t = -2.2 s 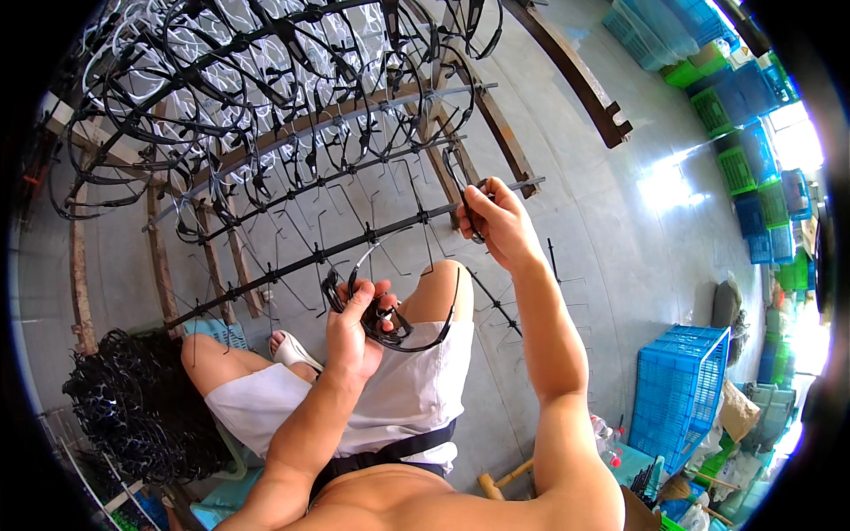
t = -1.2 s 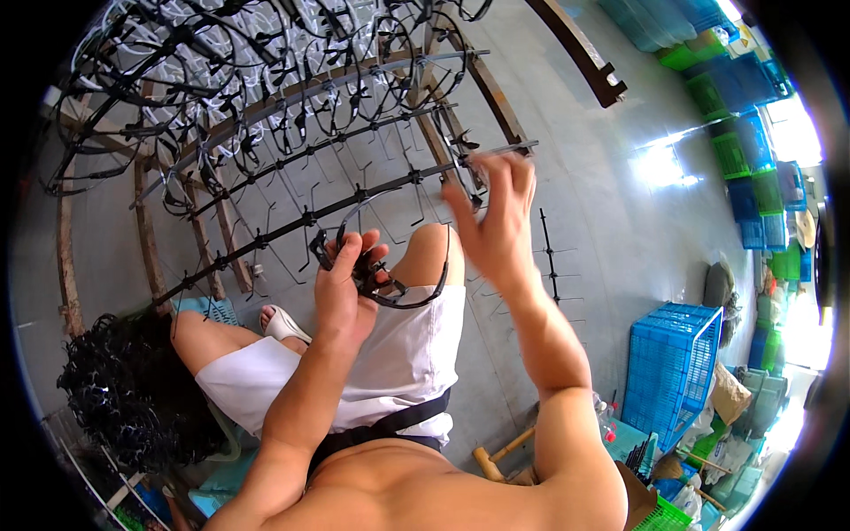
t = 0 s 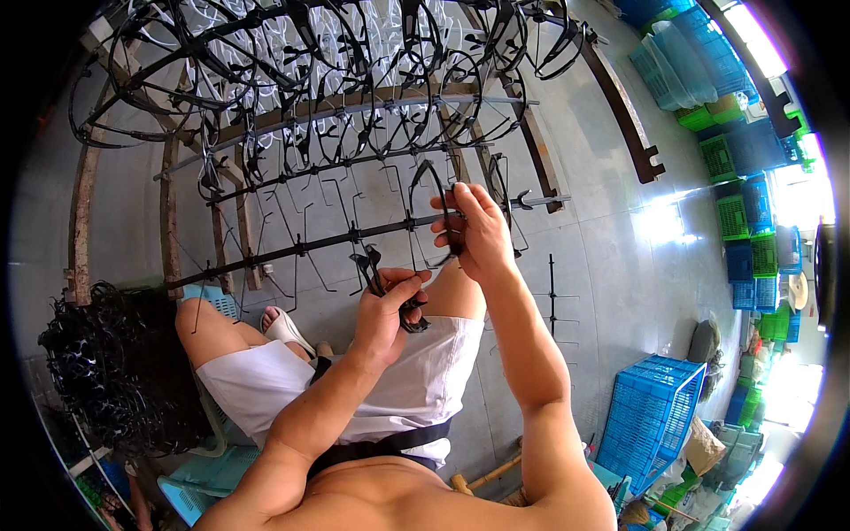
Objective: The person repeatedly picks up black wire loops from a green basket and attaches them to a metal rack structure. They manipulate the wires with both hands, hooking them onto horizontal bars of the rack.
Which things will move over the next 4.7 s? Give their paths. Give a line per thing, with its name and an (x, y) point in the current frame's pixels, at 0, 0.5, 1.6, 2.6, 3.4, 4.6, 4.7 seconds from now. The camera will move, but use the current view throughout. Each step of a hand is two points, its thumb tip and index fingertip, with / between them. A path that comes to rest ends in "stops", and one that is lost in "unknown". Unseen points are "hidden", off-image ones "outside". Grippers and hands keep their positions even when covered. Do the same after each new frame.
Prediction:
black eyeglass frame: (436, 212) (446, 204) (455, 218) (455, 209) stops
black eyeglass frame: hidden hidden hidden (422, 314) (397, 208) stops
bunch of black eyeglass frames: (392, 289) (391, 287) (400, 287) (355, 297) hidden hidden hidden
black eyeglass frame: hidden hidden hidden hidden (332, 298) (343, 326) (332, 334)
left hand: (415, 281)/(408, 276) (413, 280)/(408, 276) (403, 261)/(401, 257) (368, 289)/(386, 270) (358, 280)/(368, 292) (313, 296)/(348, 274) (306, 309)/(339, 281)
right hand: (465, 184)/(453, 194) (461, 189)/(459, 200) (469, 218)/(470, 232) (415, 323)/(417, 311) (391, 192)/(393, 192) (380, 289)/(389, 262) (354, 345)/(356, 314)

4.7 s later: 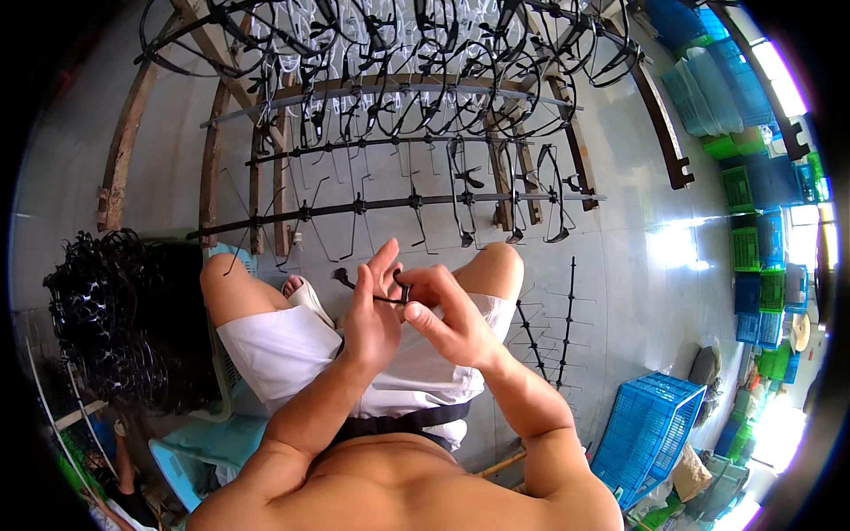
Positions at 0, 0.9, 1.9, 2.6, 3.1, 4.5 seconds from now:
black eyeglass frame: (382, 292) (399, 184) (400, 203) hidden hidden hidden
left hand: (359, 265)/(392, 243) (358, 263)/(351, 262) (352, 249)/(347, 250) (258, 280)/(249, 268) (237, 279)/(232, 279) (173, 350)/(178, 339)
right hand: (407, 303)/(410, 274) (406, 170)/(415, 170) (412, 193)/(423, 192) (431, 203)/(449, 172) (247, 333)/(240, 311) (184, 353)/(184, 328)

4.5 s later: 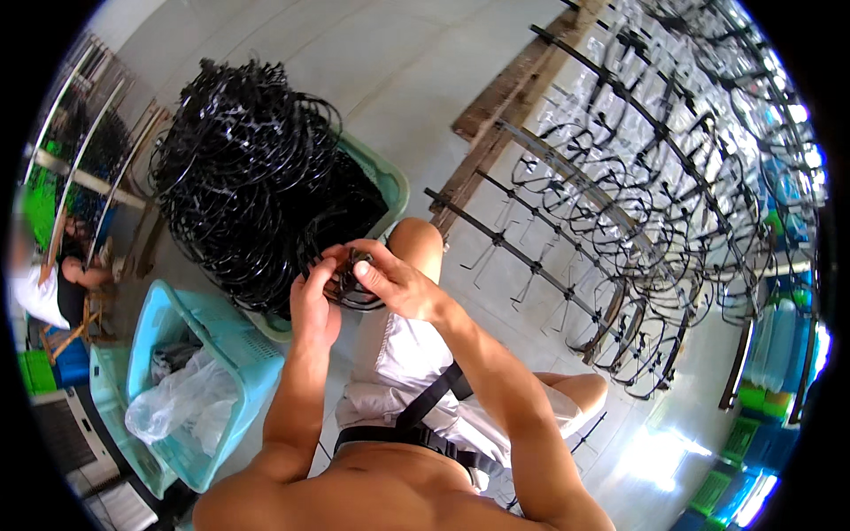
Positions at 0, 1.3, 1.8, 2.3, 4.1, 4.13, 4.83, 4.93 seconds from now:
bunch of black eyeglass frames: (343, 276) (459, 277) (458, 275) (464, 265) (408, 318) (410, 302) (432, 273) (431, 273)
black eyeglass frame: hidden hidden hidden hidden (569, 295) (562, 293) (529, 258) (530, 257)
left hand: (325, 260)/(338, 255) (499, 309)/(497, 295) (499, 302)/(497, 299) (512, 286)/(509, 283) (411, 302)/(436, 264) (429, 299)/(445, 265) (463, 266)/(463, 262) (462, 264)/(463, 260)
right hand: (355, 280)/(355, 253) (576, 273)/(570, 274) (576, 277)/(572, 279) (574, 290)/(569, 292) (629, 294)/(624, 269) (613, 276)/(610, 250) (545, 239)/(542, 231) (543, 246)/(539, 240)

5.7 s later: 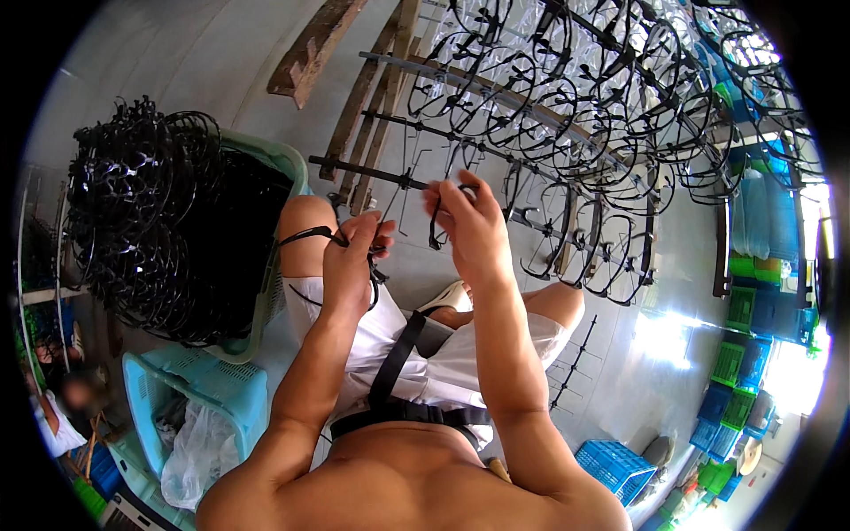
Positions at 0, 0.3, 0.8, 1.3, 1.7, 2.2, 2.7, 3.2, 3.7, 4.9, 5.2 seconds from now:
bunch of black eyeglass frames: (335, 250) (328, 273) hidden hidden hidden hidden hidden hidden hidden hidden hidden
black eyeglass frame: hidden hidden (396, 158) (380, 178) (377, 181) (375, 183) (378, 178) (374, 185) (376, 181) (391, 181) (391, 181)
black eyeglass frame: hidden hidden (291, 347) (282, 291) (306, 256) (304, 246) (312, 240) (317, 238) (317, 237) (432, 353) (669, 332)
left hand: (367, 220)/(376, 216) (313, 245)/(354, 225) (311, 337)/(307, 285) (360, 291)/(308, 233) (369, 238)/(364, 232) (369, 242)/(363, 229) (376, 238)/(369, 217) (380, 234)/(376, 233) (375, 231)/(377, 229) (366, 310)/(354, 287) (160, 200)/(136, 165)
right hand: (450, 189)/(462, 176) (350, 282)/(351, 259) (417, 139)/(392, 162) (378, 145)/(373, 161) (373, 156)/(370, 171) (374, 159)/(372, 175) (365, 162)/(367, 175) (376, 160)/(370, 176) (372, 163)/(368, 179) (465, 337)/(441, 342) (677, 352)/(670, 338)

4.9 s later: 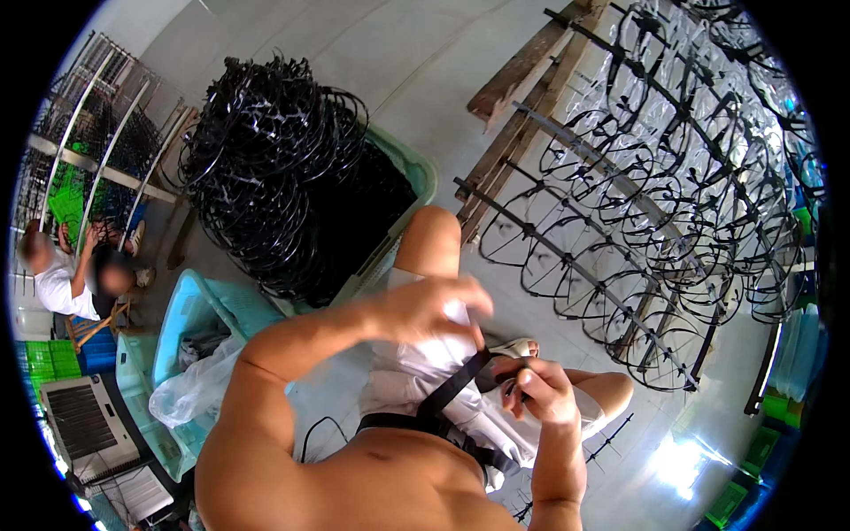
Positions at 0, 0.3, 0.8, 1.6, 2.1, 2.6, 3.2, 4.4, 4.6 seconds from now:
black eyeglass frame: (505, 378) (696, 430) (698, 383) (681, 353) (683, 354) (676, 356) (675, 359) (680, 366) (680, 366)
bunch of black eyeglass frames: hidden hidden hidden (250, 164) (277, 218) (278, 200) (260, 200) (557, 381) (573, 387)
left hand: (472, 318)/(466, 296) (301, 152)/(290, 111) (279, 150)/(279, 127) (237, 189)/(253, 173) (269, 250)/(274, 228) (275, 218)/(284, 203) (270, 212)/(281, 196) (576, 395)/(586, 367) (601, 394)/(611, 364)
right hand: (540, 373)/(514, 373) (700, 450)/(698, 436) (713, 402)/(710, 392) (702, 370)/(697, 362) (695, 385)/(694, 371) (658, 397)/(677, 383) (668, 396)/(670, 394) (569, 395)/(577, 384) (594, 399)/(597, 390)

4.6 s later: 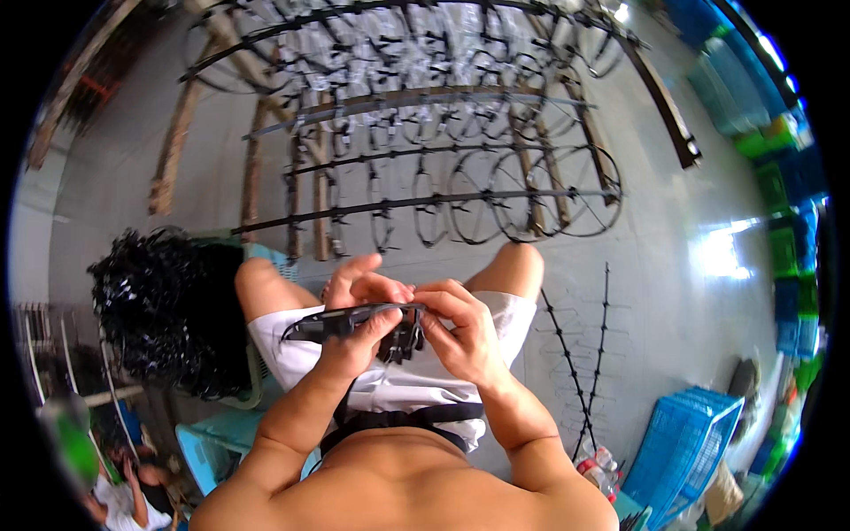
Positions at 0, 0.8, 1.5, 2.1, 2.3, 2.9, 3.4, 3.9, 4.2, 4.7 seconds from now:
bunch of black eyeglass frames: (365, 325) (437, 272) (442, 267) (445, 266) (445, 249) (443, 244) (453, 273) (430, 278) (433, 303) (380, 296)
black eyeglass frame: hidden (631, 210) (556, 199) (548, 196) (543, 194) (549, 197) (542, 185) stops
black eyeglass frame: hidden hidden hidden hidden hidden hidden (469, 251) (441, 262) (493, 237) (531, 210)
left hand: (393, 313)/(384, 277) (506, 247)/(503, 235) (508, 245)/(503, 242) (510, 240)/(505, 240) (512, 226)/(508, 225) (506, 228)/(503, 226) (479, 247)/(503, 237) (475, 258)/(493, 238) (474, 279)/(487, 281) (447, 255)/(445, 243)
right hand: (425, 315)/(422, 304) (644, 230)/(632, 217) (577, 188)/(561, 183) (579, 193)/(561, 184) (570, 218)/(559, 199) (555, 238)/(576, 217) (495, 285)/(498, 256) (488, 276)/(489, 261) (537, 284)/(537, 279) (545, 203)/(545, 206)

